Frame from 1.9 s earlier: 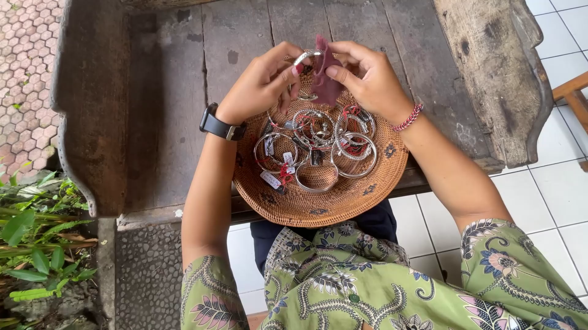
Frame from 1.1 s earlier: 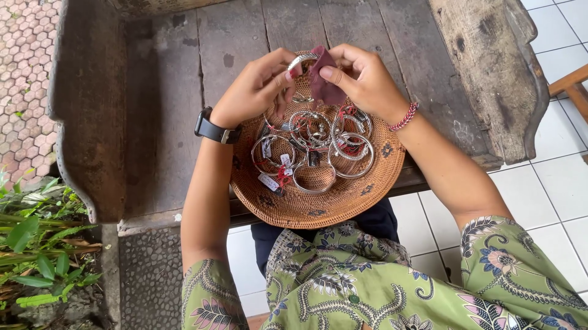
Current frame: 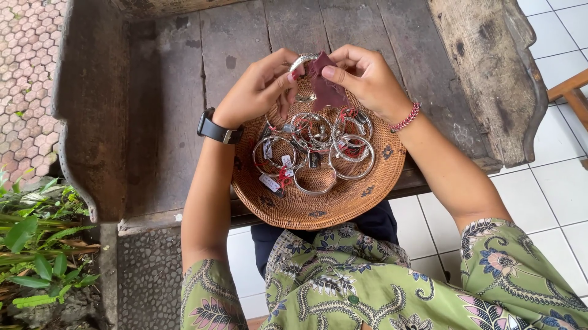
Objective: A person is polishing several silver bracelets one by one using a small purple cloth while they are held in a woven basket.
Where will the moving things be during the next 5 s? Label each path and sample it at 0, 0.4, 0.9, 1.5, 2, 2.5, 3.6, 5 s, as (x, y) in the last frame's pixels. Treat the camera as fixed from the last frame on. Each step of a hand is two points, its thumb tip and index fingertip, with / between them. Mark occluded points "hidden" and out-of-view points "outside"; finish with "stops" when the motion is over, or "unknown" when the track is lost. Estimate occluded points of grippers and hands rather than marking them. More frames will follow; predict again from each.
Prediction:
wide silver bangle: (306, 73) (308, 78) (309, 82) (308, 103) (304, 92) (308, 92) (306, 86) (308, 92)
small purple cloth: (326, 82) (321, 74) (328, 88) (320, 103) (321, 88) (319, 89) (321, 81) (321, 91)
left hand: (296, 75)/(298, 77) (299, 78)/(303, 81) (298, 80)/(305, 82) (305, 104)/(303, 111) (307, 94)/(300, 97) (307, 91)/(295, 101) stops
right hand: (324, 72)/(322, 67) (322, 76)/(321, 48) (325, 73)/(319, 61) (315, 98)/(311, 92) (321, 88)/(325, 91) (320, 83)/(324, 97) (318, 81)/(317, 69) (320, 76)/(325, 69)

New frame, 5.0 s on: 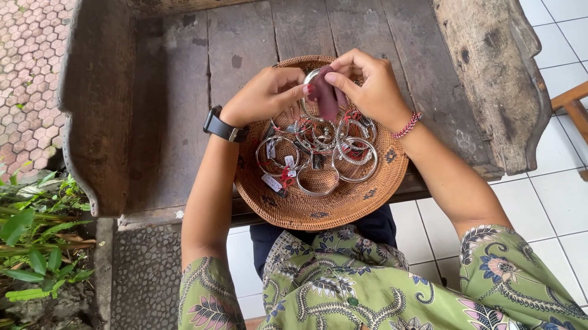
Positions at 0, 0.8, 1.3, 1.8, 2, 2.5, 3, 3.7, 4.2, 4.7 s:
wide silver bangle: (314, 93) (313, 89) (310, 94) (312, 97) (310, 100) (324, 102) (314, 94) (309, 98) (310, 103) (309, 109)
small purple cloth: (327, 93) (327, 84) (323, 87) (322, 90) (321, 94) (328, 88) (326, 91) (322, 104) (322, 109) (320, 116)
left hand: (311, 88)/(303, 99) (305, 87)/(300, 99) (293, 124)/(288, 116) (303, 131)/(304, 133) (320, 150)/(325, 149) (302, 96)/(299, 71) (307, 106)/(306, 107) (305, 101)/(309, 95) (304, 108)/(308, 106) (306, 119)/(306, 127)
right hand: (327, 78)/(332, 71) (326, 81)/(323, 71) (325, 86)/(322, 73) (325, 85)/(323, 74) (321, 90)/(322, 79) (326, 78)/(321, 76) (326, 90)/(323, 78) (323, 99)/(316, 85) (322, 107)/(315, 93) (320, 108)/(314, 101)

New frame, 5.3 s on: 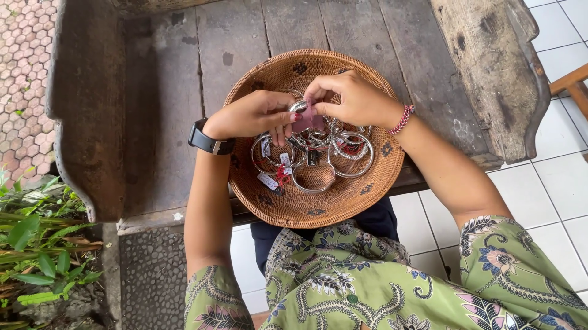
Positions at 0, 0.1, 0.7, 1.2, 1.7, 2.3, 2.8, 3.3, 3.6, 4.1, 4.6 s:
small purple cloth: (310, 117) (309, 117) (313, 117) (313, 120) (311, 116) (309, 111) (307, 107) stops
left hand: (295, 116)/(295, 126) (296, 116)/(296, 125) (296, 117)/(299, 124) (294, 119)/(303, 122) (296, 116)/(296, 126) (294, 111)/(297, 119) (295, 105)/(297, 114) (294, 103)/(298, 112) (295, 103)/(297, 113) (293, 100)/(297, 106) (294, 105)/(298, 111)
right hand: (306, 109)/(306, 103) (308, 110)/(306, 102) (304, 108)/(309, 110) (306, 114)/(308, 111) (312, 110)/(307, 105) (309, 109)/(306, 104) (310, 99)/(304, 94) (309, 99)/(305, 94) (306, 101)/(307, 99) (312, 96)/(309, 94) (305, 100)/(316, 107)

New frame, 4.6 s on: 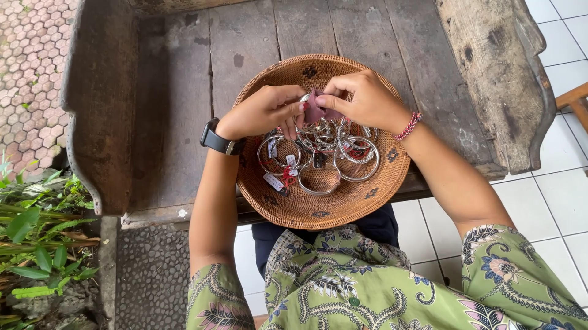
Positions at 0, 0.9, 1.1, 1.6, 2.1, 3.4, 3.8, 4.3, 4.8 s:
wide silver bangle: (305, 102) (307, 99) (306, 101) (306, 100) (306, 101) (306, 107) (305, 109) (305, 99) (313, 115)
left hand: (305, 107)/(307, 113) (305, 104)/(310, 108) (305, 106)/(312, 105) (305, 103)/(310, 107) (304, 106)/(313, 108) (308, 116)/(315, 113) (309, 119)/(312, 117) (302, 110)/(311, 108) (308, 119)/(313, 114)
right hand: (315, 103)/(325, 110) (317, 99)/(320, 100) (315, 98)/(322, 104) (317, 100)/(321, 101) (314, 100)/(327, 114) (315, 106)/(321, 107) (316, 100)/(322, 113) (319, 99)/(315, 91) (316, 102)/(320, 102)

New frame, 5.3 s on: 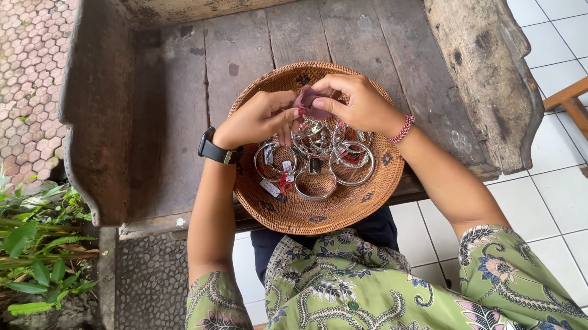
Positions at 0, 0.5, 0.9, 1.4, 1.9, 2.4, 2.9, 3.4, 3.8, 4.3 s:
small purple cloth: (311, 103) (309, 96) (311, 94) (314, 92) (312, 93) (310, 92) (309, 93) (306, 92) (301, 94) (311, 89)
left hand: (299, 112)/(303, 119) (303, 119)/(306, 108) (297, 112)/(306, 103) (303, 117)/(312, 108) (304, 116)/(301, 108) (300, 111)/(301, 112) (295, 96)/(292, 111) (287, 90)/(290, 112) (283, 85)/(282, 107) (306, 111)/(300, 114)
right hand: (312, 99)/(309, 97) (315, 94)/(311, 91) (318, 88)/(313, 86) (321, 82)/(317, 83) (318, 86)/(313, 85) (322, 82)/(319, 79) (321, 84)/(316, 82) (320, 86)/(315, 84) (316, 93)/(313, 90) (326, 83)/(321, 80)

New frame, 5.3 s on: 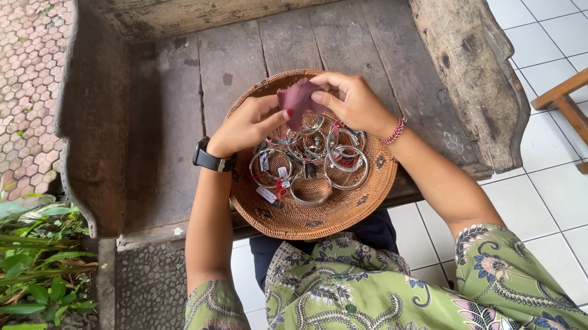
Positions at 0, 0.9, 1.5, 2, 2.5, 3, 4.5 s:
wide silver bangle: (308, 121) (307, 139) (300, 133) (302, 139) (289, 106) (298, 126) (295, 121)
small purple cloth: (300, 102) (304, 117) (304, 111) (305, 118) (306, 93) (309, 107) (309, 109)
left hand: (291, 111)/(289, 123) (299, 130)/(293, 133) (294, 122)/(288, 128) (300, 128)/(296, 130) (294, 114)/(290, 121) (296, 122)/(289, 127) (300, 128)/(297, 129)
right hand: (311, 95)/(303, 88) (305, 114)/(302, 114) (308, 110)/(304, 111) (306, 112)/(310, 119) (310, 90)/(304, 87) (309, 96)/(313, 106) (309, 97)/(302, 86)

